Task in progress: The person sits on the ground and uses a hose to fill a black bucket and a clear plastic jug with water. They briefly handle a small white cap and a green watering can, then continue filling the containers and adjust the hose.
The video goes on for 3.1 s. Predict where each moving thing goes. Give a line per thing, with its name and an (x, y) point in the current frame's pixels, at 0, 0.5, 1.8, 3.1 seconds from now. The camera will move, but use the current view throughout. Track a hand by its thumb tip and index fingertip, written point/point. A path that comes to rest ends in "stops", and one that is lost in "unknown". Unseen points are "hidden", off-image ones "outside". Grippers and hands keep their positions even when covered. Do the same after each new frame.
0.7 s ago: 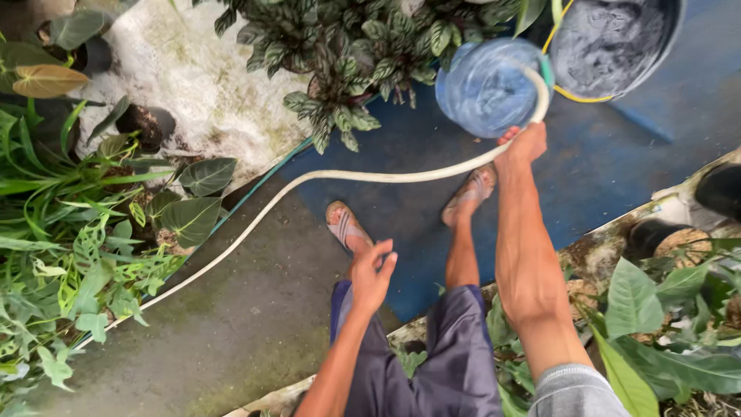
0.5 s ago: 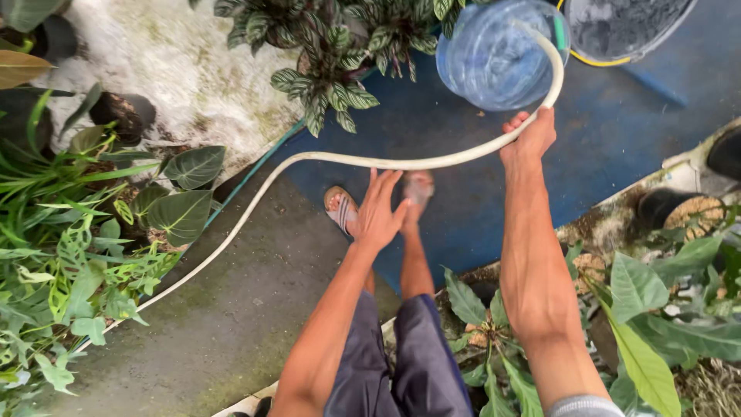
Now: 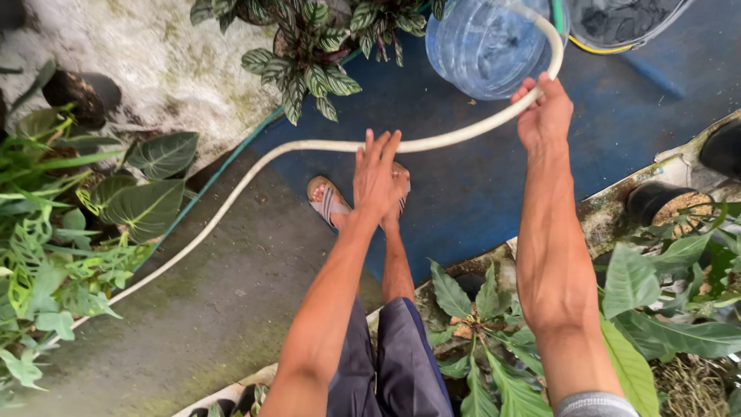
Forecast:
white garden hose: (324, 145) (328, 152) (312, 142) (243, 253)
left hand: (403, 169)/(393, 131) (406, 161)/(405, 139) (384, 187)/(376, 143) outside
right hand: (545, 73)/(540, 68) (557, 65)/(559, 48) (522, 97)/(511, 97) (413, 283)/(411, 258)

